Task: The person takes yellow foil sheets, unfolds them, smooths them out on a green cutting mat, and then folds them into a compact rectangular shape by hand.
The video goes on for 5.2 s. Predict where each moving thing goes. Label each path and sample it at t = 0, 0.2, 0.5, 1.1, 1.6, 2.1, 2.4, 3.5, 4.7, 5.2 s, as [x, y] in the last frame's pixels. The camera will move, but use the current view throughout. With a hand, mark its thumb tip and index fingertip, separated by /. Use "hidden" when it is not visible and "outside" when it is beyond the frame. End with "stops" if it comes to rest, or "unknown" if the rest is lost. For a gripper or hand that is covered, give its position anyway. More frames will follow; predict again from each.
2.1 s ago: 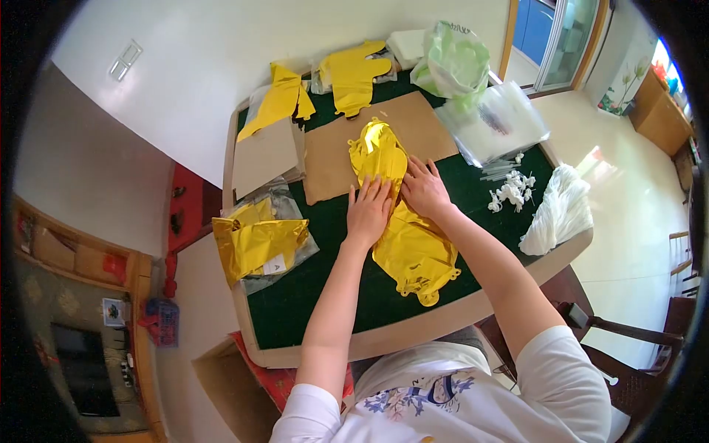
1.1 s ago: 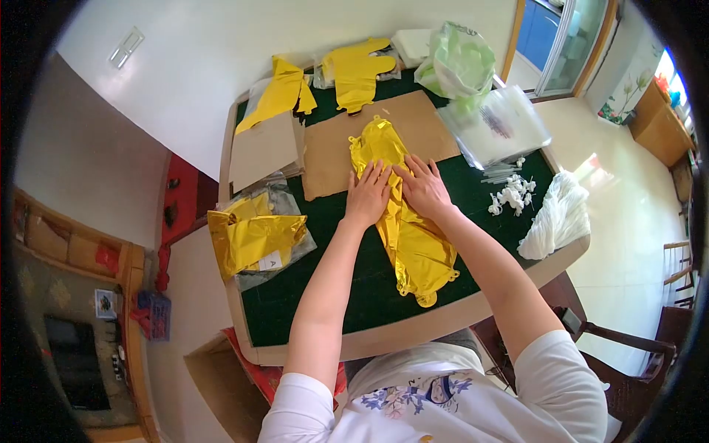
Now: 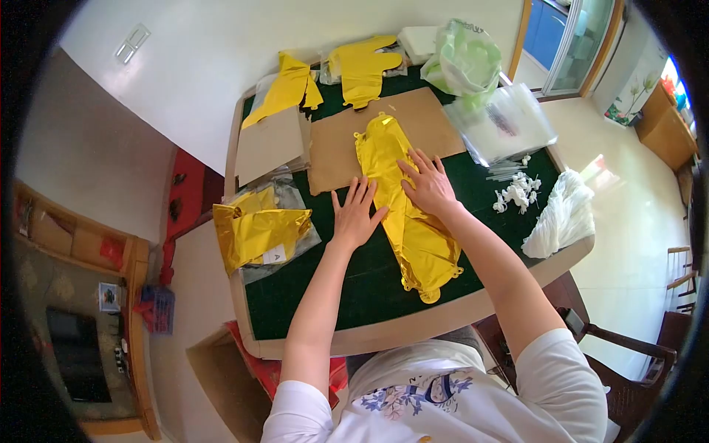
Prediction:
left hand: [385, 209]/[371, 181] [385, 209]/[368, 181] [385, 208]/[369, 181] [386, 200]/[372, 173] [386, 199]/[372, 172] [390, 214]/[373, 180] [398, 242]/[383, 205] [422, 299]/[424, 281] [381, 289]/[398, 275] [393, 201]/[377, 175]

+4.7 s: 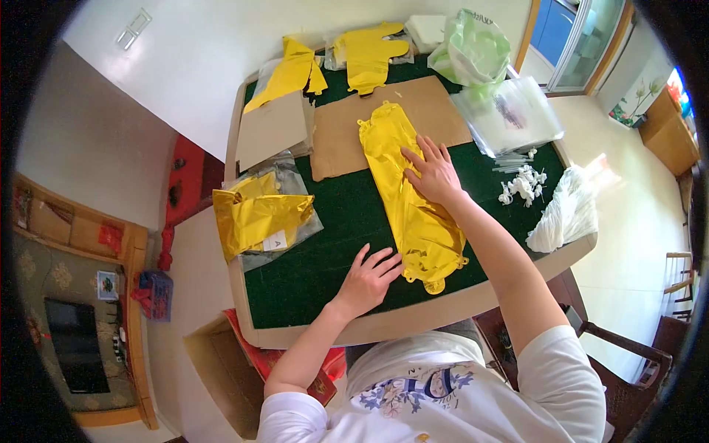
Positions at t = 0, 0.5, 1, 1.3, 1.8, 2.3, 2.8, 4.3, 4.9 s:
left hand: [384, 278]/[402, 265] [397, 188]/[382, 162] [390, 177]/[371, 154] [385, 173]/[367, 151] [391, 148]/[381, 129] [405, 222]/[389, 189] [403, 253]/[388, 213] [279, 147]/[280, 147] [282, 153]/[280, 147]

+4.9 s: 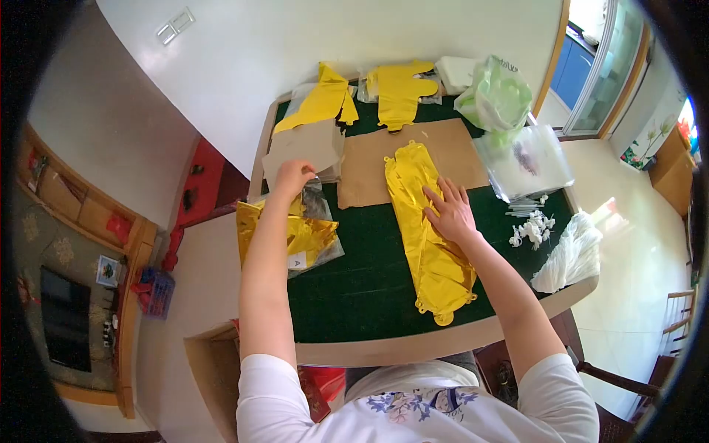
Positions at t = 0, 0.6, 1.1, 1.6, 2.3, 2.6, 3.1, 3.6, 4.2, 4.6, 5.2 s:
long gold foil balloon sheet: [425, 231] [426, 233] [429, 234] [416, 186] stops
grey cardboard backing sheet: [301, 151] [297, 153] [331, 154] [431, 237] stops
left hand: [312, 177]/[310, 171] [300, 164]/[298, 162] [342, 184]/[348, 168] [446, 262]/[443, 238] [430, 253]/[423, 230] [430, 252]/[424, 228] unknown
right hand: [426, 209]/[427, 187] [429, 206]/[426, 184] [441, 194]/[440, 178] [459, 224]/[460, 210] [466, 225]/[474, 205] [487, 252]/[490, 252] [474, 274]/[480, 276] [467, 280]/[476, 280] [472, 243]/[482, 234] [472, 241]/[482, 233] [424, 168]/[427, 165]

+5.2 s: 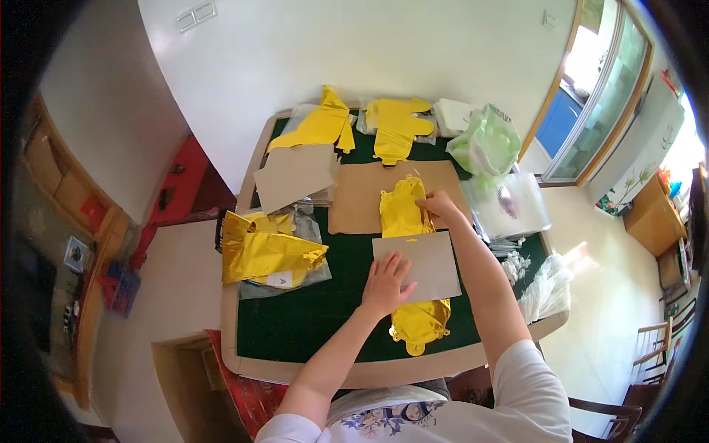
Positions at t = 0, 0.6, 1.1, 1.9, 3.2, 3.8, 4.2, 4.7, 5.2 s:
long gold foil balloon sheet: [405, 219] [411, 220] [417, 263] [416, 263] [414, 267] [419, 269] [426, 273] stops
grey cardboard backing sheet: [417, 268] [417, 268] [420, 281] [417, 277] [413, 286] [413, 295] stops
left hand: [412, 285]/[407, 262] [412, 285]/[407, 262] [412, 286]/[406, 261] [412, 286]/[406, 261] [392, 274]/[392, 266] [404, 264]/[398, 244] [416, 260]/[409, 240] [413, 259]/[409, 239] [430, 234]/[433, 225]
right hand: [415, 204]/[417, 201] [429, 221]/[425, 220] [433, 231]/[425, 218] [428, 240]/[432, 225] [430, 256]/[426, 242] [439, 251]/[434, 240] [438, 254]/[433, 243] [443, 248]/[440, 236] [450, 246]/[448, 231]

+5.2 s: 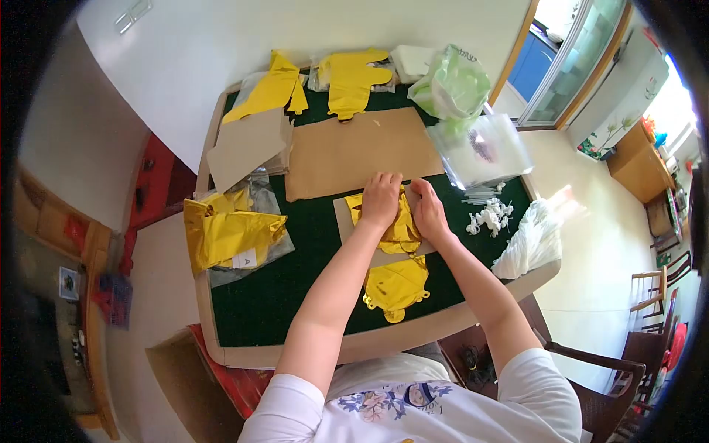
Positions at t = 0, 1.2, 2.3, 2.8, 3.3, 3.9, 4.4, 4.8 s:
long gold foil balloon sheet: [399, 230] [397, 229] [401, 235] [384, 225] [384, 227] [387, 224] stops
left hand: [396, 187]/[398, 177] [386, 205]/[388, 196] [401, 204]/[400, 203] [332, 205]/[331, 198] [347, 242]/[342, 221] [365, 215]/[364, 196] [378, 216]/[375, 196] [380, 220]/[376, 200]
right hand: [420, 198]/[415, 181] [414, 199]/[407, 185] [414, 201]/[409, 182] [412, 202]/[404, 190] [411, 201]/[403, 190] [411, 202]/[403, 192] [411, 204]/[402, 194] [412, 198]/[424, 199]

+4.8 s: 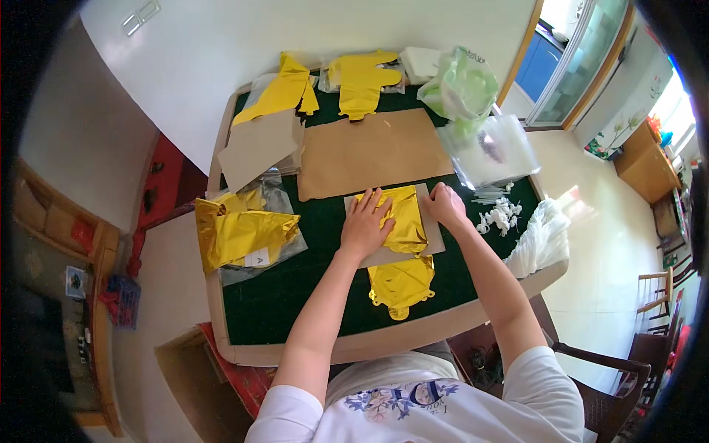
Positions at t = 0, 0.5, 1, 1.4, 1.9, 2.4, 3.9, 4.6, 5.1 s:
long gold foil balloon sheet: [402, 225] [401, 223] [400, 218] [401, 222] [398, 224] [391, 204] [392, 198] [409, 237] [405, 267]
grey cardboard backing sheet: [399, 250] [419, 255] [423, 290] [412, 294] [412, 294] [407, 274] [405, 271] [405, 268] [372, 274]
right hand: [422, 198]/[435, 199] [453, 238]/[462, 238] [459, 264]/[463, 267] [416, 186]/[422, 184] [407, 191]/[408, 188] [403, 171]/[405, 170] [412, 165]/[411, 165] [448, 220]/[447, 217] [446, 288]/[445, 286]

